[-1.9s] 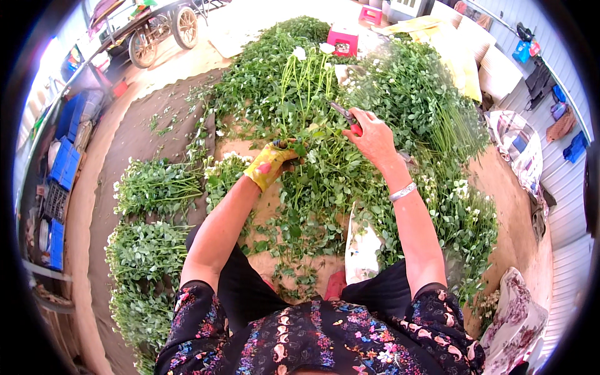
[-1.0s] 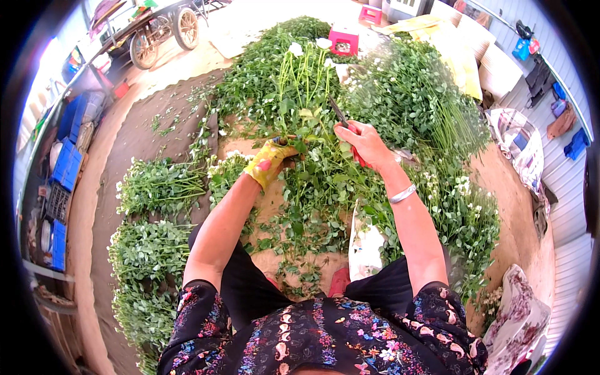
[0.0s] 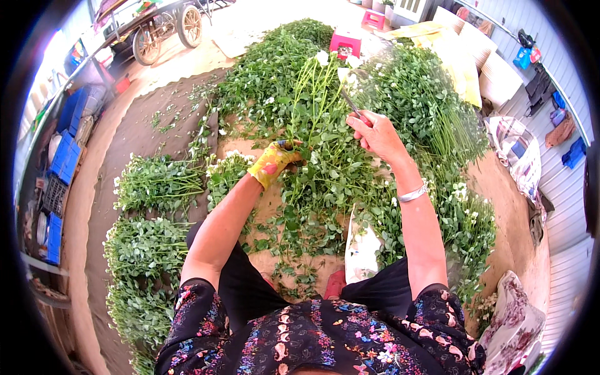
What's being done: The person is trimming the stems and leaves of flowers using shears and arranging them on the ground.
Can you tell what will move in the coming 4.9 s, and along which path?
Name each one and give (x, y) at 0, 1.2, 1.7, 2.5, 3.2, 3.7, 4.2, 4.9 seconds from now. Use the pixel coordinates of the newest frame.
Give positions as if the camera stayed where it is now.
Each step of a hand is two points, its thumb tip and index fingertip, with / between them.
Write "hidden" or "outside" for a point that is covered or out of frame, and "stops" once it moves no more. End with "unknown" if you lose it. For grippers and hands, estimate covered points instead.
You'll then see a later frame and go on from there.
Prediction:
red-handled shears: (358, 113) (358, 120) (348, 112) (351, 106) (348, 102) (348, 106) (321, 158) (317, 163)
branching white rose stem: (310, 120) (304, 115) (306, 117) (303, 116) (302, 116) (299, 117) (284, 114) (303, 112)
left hand: (302, 153)/(303, 144) (300, 148)/(300, 138) (302, 149)/(300, 141) (302, 151)/(300, 141) (299, 150)/(299, 142) (297, 149)/(297, 139) (292, 153)/(289, 115) (294, 139)/(293, 128)
right hand: (350, 119)/(353, 125) (349, 126)/(351, 131) (339, 119)/(346, 129) (343, 112)/(353, 125) (340, 108)/(351, 120) (338, 112)/(354, 120) (323, 168)/(336, 165) (321, 173)/(326, 161)

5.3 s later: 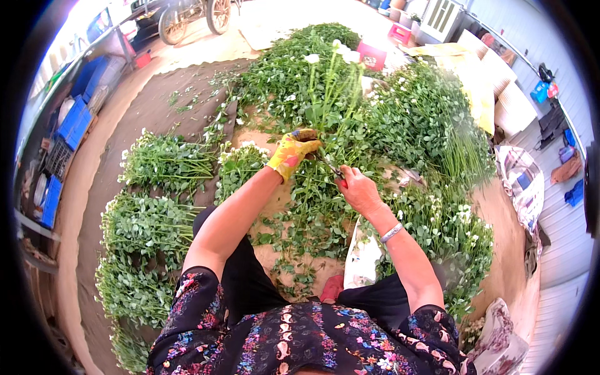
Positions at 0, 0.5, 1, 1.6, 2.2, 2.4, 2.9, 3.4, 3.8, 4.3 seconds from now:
red-handled shears: (337, 172) (336, 172) (378, 148) (375, 117) (377, 116) (377, 112) (387, 121) (387, 126) (397, 131) (383, 118)
branching white rose stem: (326, 114) (321, 115) (311, 111) (318, 114) (317, 113) (321, 113) (325, 113) (331, 120) stops
right hand: (339, 180)/(345, 171) (336, 182)/(344, 172) (371, 155)/(378, 146) (371, 126)/(381, 121) (376, 125)/(386, 118) (380, 121)/(388, 112) (381, 130)/(386, 127) (383, 136)/(380, 131) (391, 138)/(400, 139) (388, 125)/(393, 121)

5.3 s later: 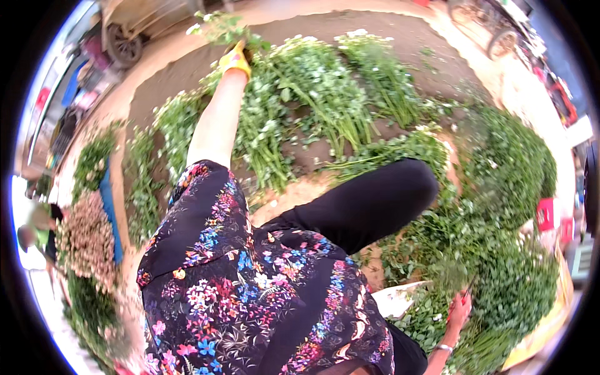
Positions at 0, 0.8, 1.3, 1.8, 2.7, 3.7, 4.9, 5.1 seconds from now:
red-handled shears: (464, 297) (460, 298) (463, 309) (452, 331) (382, 334) (376, 323) (446, 352) (469, 315)
branching white rose stem: (232, 37) (208, 103) (296, 53) hidden hidden hidden hidden hidden
slender white rose stem: hidden hidden hidden hidden hidden (430, 241) (474, 308) (496, 285)
left hand: (240, 41)/(240, 41) (210, 95)/(210, 96) (299, 51)/(298, 51) (316, 71)/(311, 72) (375, 79)/(378, 71) (428, 241)/(425, 230) (465, 304)/(462, 300) (488, 293)/(487, 291)
right hand: (459, 294)/(462, 290) (467, 287)/(466, 287) (468, 302)/(468, 301) (457, 317)/(454, 320) (380, 329)/(386, 332) (373, 318)/(379, 320) (439, 348)/(450, 343) (461, 321)/(474, 313)

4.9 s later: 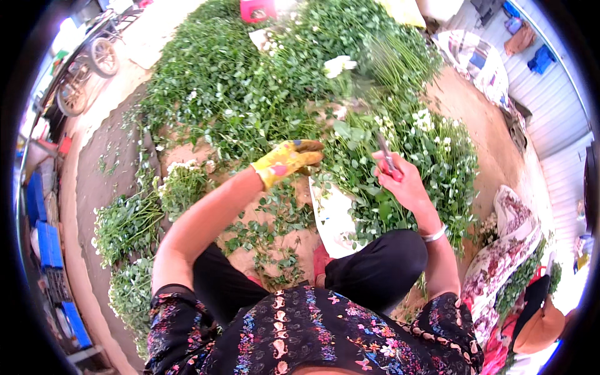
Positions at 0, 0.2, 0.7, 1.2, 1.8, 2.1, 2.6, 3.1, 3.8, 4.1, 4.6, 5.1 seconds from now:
red-handled shears: (389, 163) (336, 143) (300, 143) (312, 109) (310, 104) (325, 106) (359, 122) (356, 131) (381, 202) (361, 205) (374, 194) (379, 190)
slender white rose stem: (330, 131) (295, 109) (253, 96) (259, 97) (263, 104) (174, 116) (152, 204) hidden hidden hidden hidden hidden
left hand: (319, 154)/(321, 147) (303, 124)/(305, 119) (269, 115)/(268, 109) (262, 118)/(259, 109) (267, 121)/(264, 114) (161, 111)/(165, 111) (149, 201)/(147, 196) (185, 206)/(184, 209) (184, 181)/(180, 174) (239, 170)/(239, 159) (274, 199)/(274, 187) (350, 197)/(348, 199)
right hand: (381, 177)/(376, 159) (345, 152)/(334, 136) (310, 150)/(295, 132) (315, 119)/(311, 96) (315, 109)/(315, 94) (322, 115)/(323, 93) (352, 128)/(348, 112) (350, 140)/(350, 121) (382, 208)/(385, 205) (364, 210)/(366, 200) (376, 202)/(375, 196) (374, 213)/(371, 198)

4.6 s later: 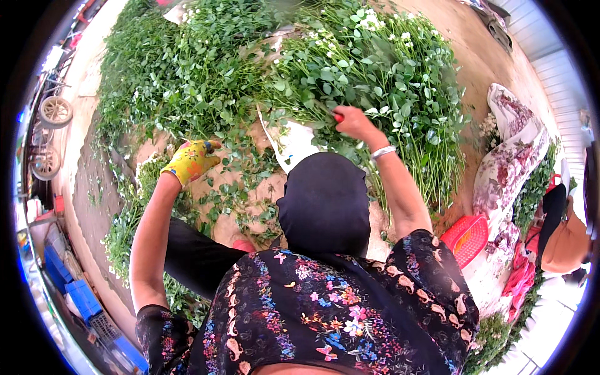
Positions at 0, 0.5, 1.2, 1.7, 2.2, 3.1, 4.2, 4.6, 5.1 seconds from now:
red-handled shears: (334, 114) (330, 109) (347, 121) (363, 100) (292, 53) (197, 18) (211, 12) outside outside
leafy white rose spray: (305, 92) (298, 101) (298, 117) (289, 66) (146, 68) (146, 82) (156, 78) (153, 79) (151, 83)
left hand: (218, 159)/(217, 147) (299, 127)/(303, 128) (318, 162)/(321, 154) (294, 112)/(296, 90) (157, 94)/(157, 78) (159, 111)/(157, 94) (167, 111)/(165, 94) stops
right hand: (338, 123)/(336, 117) (333, 135)/(325, 120) (345, 140)/(341, 130) (358, 107)/(354, 100) (293, 76)/(290, 58) (192, 34)/(208, 24) (217, 15)/(222, 5) outside outside

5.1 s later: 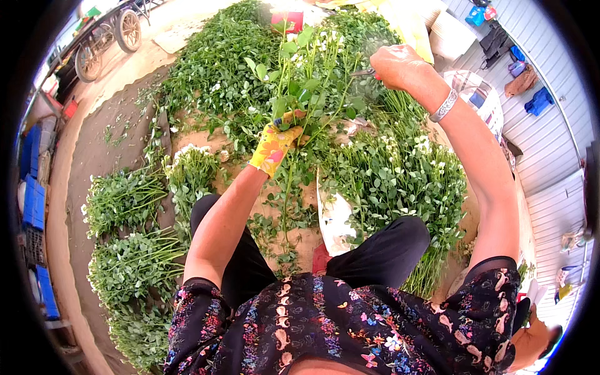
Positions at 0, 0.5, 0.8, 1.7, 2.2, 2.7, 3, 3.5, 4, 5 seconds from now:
right hand: (388, 74)/(391, 74) (386, 85)/(392, 86) (387, 88)/(391, 86) (373, 87)/(377, 81) (382, 84)/(384, 76) (384, 86)/(381, 79) (388, 76)/(386, 67) (392, 80)/(386, 71) (389, 75)/(386, 71) (378, 77)/(381, 75)

